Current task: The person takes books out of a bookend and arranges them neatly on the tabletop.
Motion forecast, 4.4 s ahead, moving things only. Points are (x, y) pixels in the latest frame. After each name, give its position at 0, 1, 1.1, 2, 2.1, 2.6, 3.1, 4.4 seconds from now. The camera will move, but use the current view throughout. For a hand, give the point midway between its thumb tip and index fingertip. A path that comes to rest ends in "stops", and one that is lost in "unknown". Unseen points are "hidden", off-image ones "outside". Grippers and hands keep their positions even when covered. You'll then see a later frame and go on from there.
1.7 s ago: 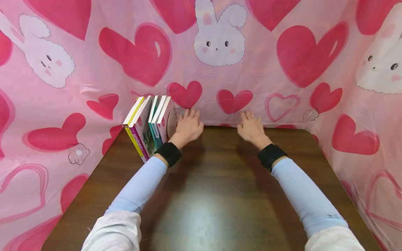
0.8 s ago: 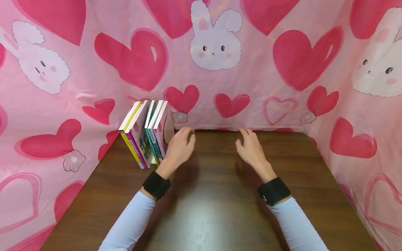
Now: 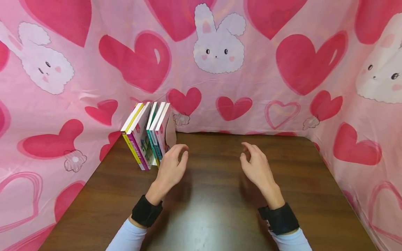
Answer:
left hand: (187, 151) (164, 158) (162, 159) (129, 152) (131, 152) stops
right hand: (243, 149) (235, 154) stops

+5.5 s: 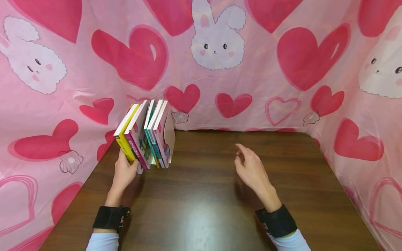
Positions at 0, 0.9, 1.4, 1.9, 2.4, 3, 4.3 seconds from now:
yellow book: (126, 133) (124, 140) (124, 141) (125, 141) (125, 141) (125, 141) (123, 147)
left hand: (130, 153) (128, 160) (131, 160) (132, 157) (133, 156) (132, 156) (127, 162)

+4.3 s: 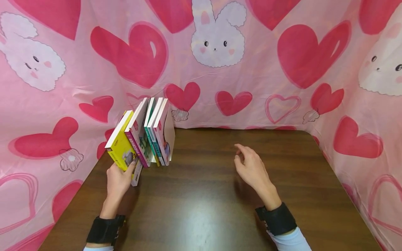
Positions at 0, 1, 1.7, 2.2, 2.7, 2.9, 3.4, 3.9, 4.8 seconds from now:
yellow book: (123, 146) (121, 154) (121, 162) (121, 166) (124, 167) (126, 167) (134, 167) (142, 165) (161, 158)
left hand: (127, 160) (123, 170) (121, 180) (122, 186) (125, 188) (127, 187) (134, 186) (142, 184) (161, 175)

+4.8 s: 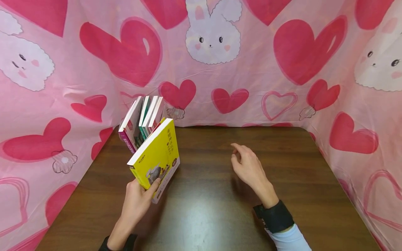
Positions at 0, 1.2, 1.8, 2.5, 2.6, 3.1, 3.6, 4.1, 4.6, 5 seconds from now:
yellow book: (157, 158) (177, 153) (184, 152) (188, 152) (190, 153) (192, 153) (193, 153) (194, 153) (197, 153) (199, 153)
left hand: (157, 176) (173, 164) (180, 162) (183, 161) (184, 162) (186, 162) (186, 160) (188, 158) (187, 156) (187, 155)
right hand: (232, 151) (230, 151) (219, 153) (210, 153) (210, 153) (211, 153) (213, 152) stops

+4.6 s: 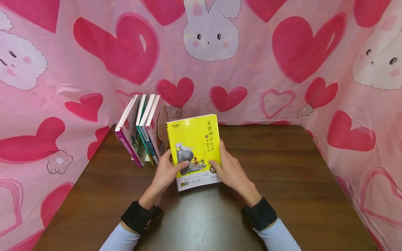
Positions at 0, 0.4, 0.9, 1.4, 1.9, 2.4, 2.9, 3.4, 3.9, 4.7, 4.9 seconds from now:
yellow book: (195, 152) (198, 152) (201, 152) (203, 153) (208, 155) (212, 158) (213, 160) stops
left hand: (185, 156) (185, 154) (182, 150) (184, 149) (194, 156) (199, 159) (204, 163) (205, 165) stops
right hand: (212, 152) (213, 152) (217, 152) (216, 156) (220, 158) (227, 160) (227, 162) (229, 163) (229, 163) (228, 168) (228, 168)

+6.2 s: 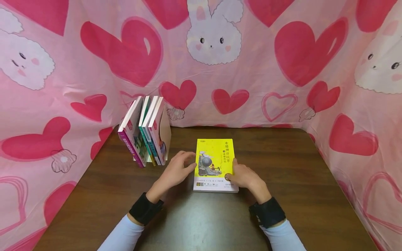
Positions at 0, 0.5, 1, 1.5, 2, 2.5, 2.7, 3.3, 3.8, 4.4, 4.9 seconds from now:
magenta book: (123, 132) (123, 132) (123, 132) (123, 132) (123, 132) (123, 132) (123, 131) (123, 132) (123, 136) (125, 138) (125, 144)
left hand: (195, 162) (173, 164) (149, 163) (130, 160) (124, 154) (129, 149) (131, 149) (134, 148) (132, 153) (135, 152) (132, 158)

